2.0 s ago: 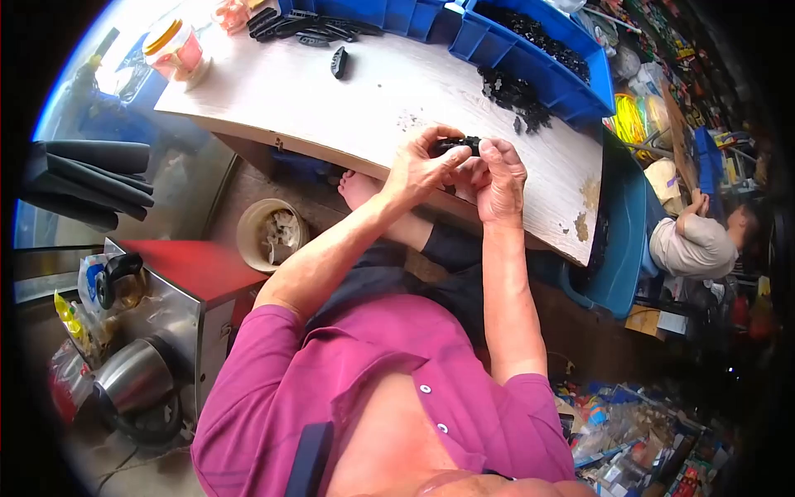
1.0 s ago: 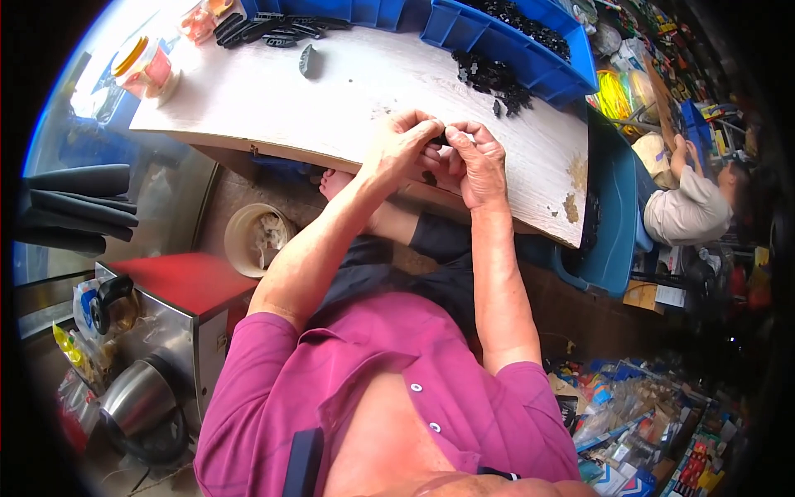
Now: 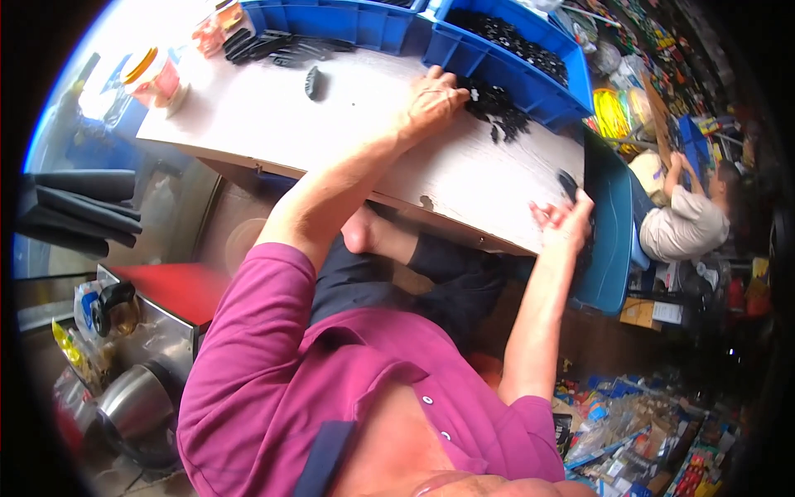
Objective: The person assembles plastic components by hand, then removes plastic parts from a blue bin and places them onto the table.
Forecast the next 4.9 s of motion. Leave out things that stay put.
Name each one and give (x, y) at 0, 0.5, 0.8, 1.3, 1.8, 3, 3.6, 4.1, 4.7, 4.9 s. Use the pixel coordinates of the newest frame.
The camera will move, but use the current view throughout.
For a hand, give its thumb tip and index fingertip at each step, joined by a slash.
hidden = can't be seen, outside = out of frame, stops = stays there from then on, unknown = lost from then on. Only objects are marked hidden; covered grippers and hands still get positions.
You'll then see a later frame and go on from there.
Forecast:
black oblong plastic housing: (313, 83) (313, 83) (313, 83) (313, 83) (313, 83) (361, 110) (448, 157) (458, 162) (463, 163) (505, 165)
small black plastic clip: hidden hidden hidden (464, 106) (481, 145) (474, 150) (464, 152) hidden hidden hidden
left hand: (459, 100)/(463, 98) (462, 113)/(468, 107) (451, 117)/(463, 108) (454, 106)/(461, 98) (474, 144)/(469, 139) (360, 115)/(355, 100) (459, 164)/(456, 151) (459, 146)/(455, 151) (456, 136)/(449, 135) (450, 110)/(437, 100)
right hand: (580, 190)/(564, 198) (559, 185)/(552, 192) (539, 174)/(534, 182) (515, 158)/(516, 168) (492, 150)/(487, 146) (487, 154)/(486, 152) (477, 153)/(476, 152) (473, 156)/(473, 154) (484, 157)/(477, 176) (524, 165)/(512, 186)

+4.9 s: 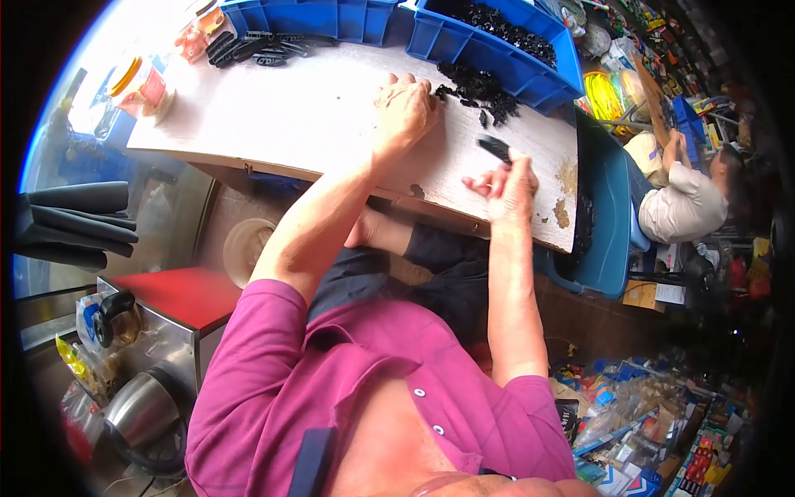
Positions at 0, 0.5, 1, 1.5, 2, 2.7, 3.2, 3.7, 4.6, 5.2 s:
black oblong plastic housing: (271, 61) (271, 61) (271, 61) (281, 62) (301, 83) (427, 140) (437, 146) (446, 150) hidden hidden
small black plastic clip: hidden (439, 110) (454, 140) (461, 141) (461, 141) (445, 135) hidden hidden hidden hidden
left hand: (436, 97)/(423, 88) (438, 116)/(438, 108) (447, 149)/(448, 141) (283, 72)/(284, 53) (302, 91)/(293, 80) (438, 149)/(436, 136) (437, 133)/(435, 134) (446, 135)/(447, 134) (478, 133)/(473, 142) (463, 138)/(463, 141)
right hand: (515, 149)/(504, 170) (537, 155)/(531, 158) (462, 141)/(465, 141) (473, 140)/(473, 141) (474, 141)/(473, 141) (458, 135)/(457, 137) (452, 135)/(451, 136) (461, 141)/(456, 158) (487, 142)/(485, 138) (479, 142)/(478, 138)

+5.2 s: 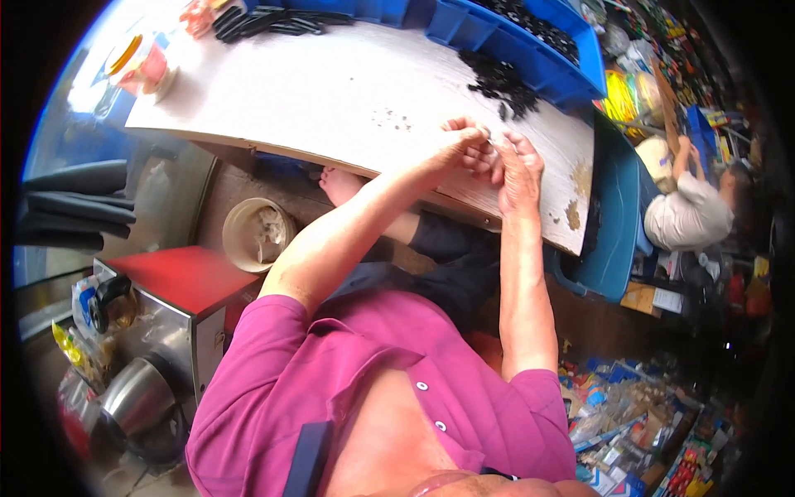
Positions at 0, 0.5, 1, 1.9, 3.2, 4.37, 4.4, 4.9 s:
black oblong plastic housing: hidden (296, 31) (311, 65) (376, 104) (465, 149) hidden hidden hidden
left hand: (482, 131)/(481, 134) (299, 43)/(302, 32) (307, 55)/(301, 50) (372, 115)/(370, 101) (464, 132)/(463, 137) (478, 126)/(477, 128) (480, 128)/(479, 131) (323, 38)/(320, 23)
right hand: (498, 137)/(497, 133) (502, 141)/(501, 142) (501, 141)/(498, 144) (503, 136)/(502, 133) (480, 133)/(472, 145) (495, 135)/(493, 132) stops

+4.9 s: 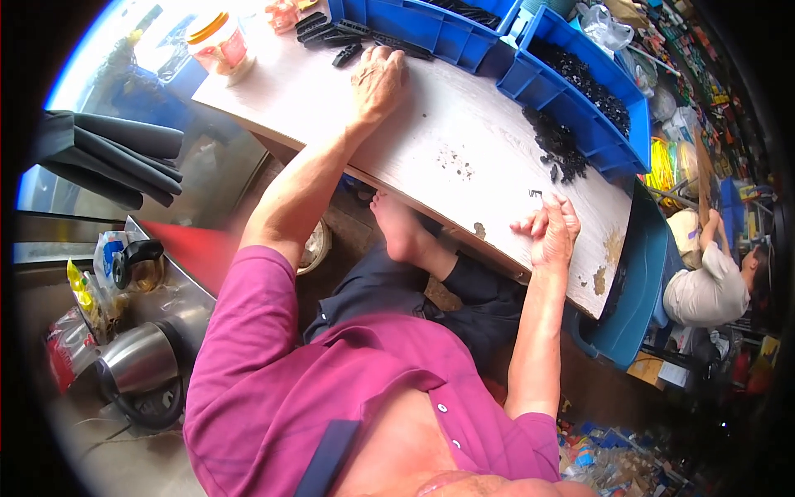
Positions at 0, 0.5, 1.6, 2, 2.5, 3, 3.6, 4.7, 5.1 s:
black oblong plastic housing: (347, 55) (366, 61) (514, 190) (520, 198) (519, 194) (621, 253) hidden hidden hidden
small black plastic clip: hidden hidden hidden hidden hidden hidden (536, 166) (540, 203) (540, 203)
left hand: (401, 67)/(400, 51) (362, 69)/(355, 62) (517, 184)/(518, 185) (517, 185)/(517, 187) (512, 181)/(512, 184) (534, 149)/(534, 138) (533, 164)/(533, 157) (395, 80)/(396, 66) (393, 76)/(384, 68)
right hand: (547, 195)/(545, 195) (548, 197)/(547, 198) (528, 189)/(530, 185) (529, 188)/(524, 201) (536, 188)/(530, 201) (635, 258)/(618, 257) (573, 211)/(569, 215) (552, 206)/(550, 207) (553, 206)/(549, 206)

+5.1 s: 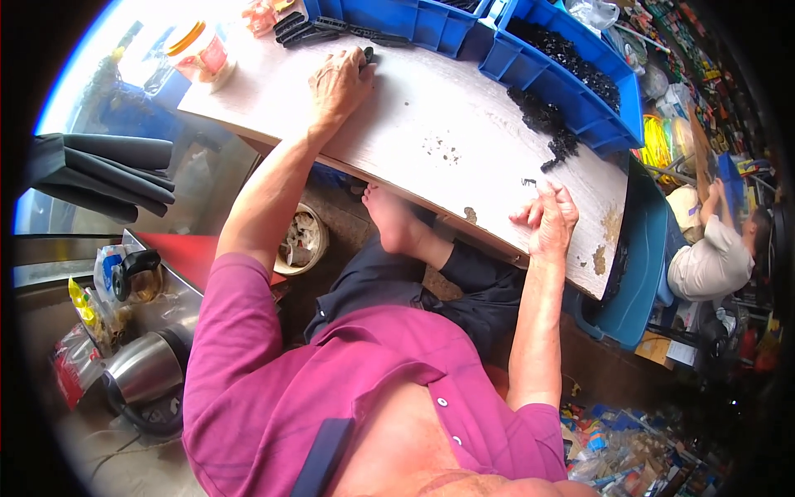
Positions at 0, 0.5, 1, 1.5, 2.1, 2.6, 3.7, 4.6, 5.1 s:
black oblong plastic housing: (366, 57) (362, 66) (494, 169) (507, 181) (509, 189) (620, 235) hidden hidden hidden
left hand: (371, 68)/(361, 61) (361, 69)/(353, 62) (495, 176)/(492, 162) (515, 179)/(515, 171) (513, 175)/(512, 179) (541, 165)/(539, 159) (395, 52)/(396, 40) (448, 131)/(442, 118) (469, 146)/(464, 137)
right hand: (543, 185)/(540, 185) (542, 183)/(540, 185) (539, 175)/(533, 172) (526, 179)/(526, 178) (524, 180)/(516, 192) (634, 241)/(615, 240) (550, 193)/(550, 193) (547, 183)/(545, 184) (547, 184)/(544, 190)

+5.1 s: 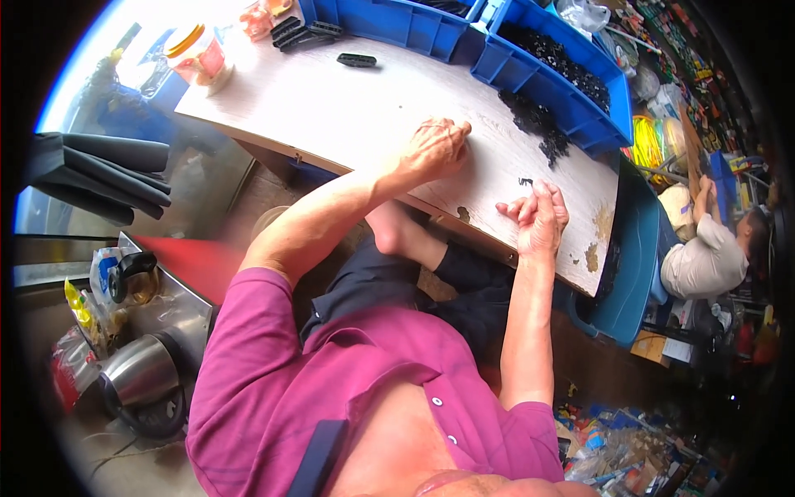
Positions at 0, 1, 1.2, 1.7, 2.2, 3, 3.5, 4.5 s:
black oblong plastic housing: (447, 136) (463, 158) (491, 181) (502, 192) (494, 194) hidden hidden hidden
black oblong plastic housing: (356, 60) (356, 60) (356, 60) (356, 60) (356, 60) (365, 53) (421, 88) (412, 91)
small black plastic clip: (525, 181) (512, 176) (511, 176) (507, 183) hidden hidden hidden hidden
small black plastic clip: hidden hidden hidden hidden hidden hidden (552, 158) (492, 171)
left hand: (462, 147)/(457, 138) (462, 169)/(461, 154) (493, 186)/(492, 172) (503, 183)/(502, 181) (495, 181)/(493, 182) (364, 66)/(373, 47) (419, 80)/(417, 66) (488, 158)/(490, 163)
right hand: (538, 183)/(535, 188) (525, 181)/(524, 179) (524, 182)/(522, 179) (516, 185)/(516, 184) (508, 182)/(500, 197) (580, 184)/(576, 192) (549, 164)/(553, 169) (498, 174)/(501, 170)

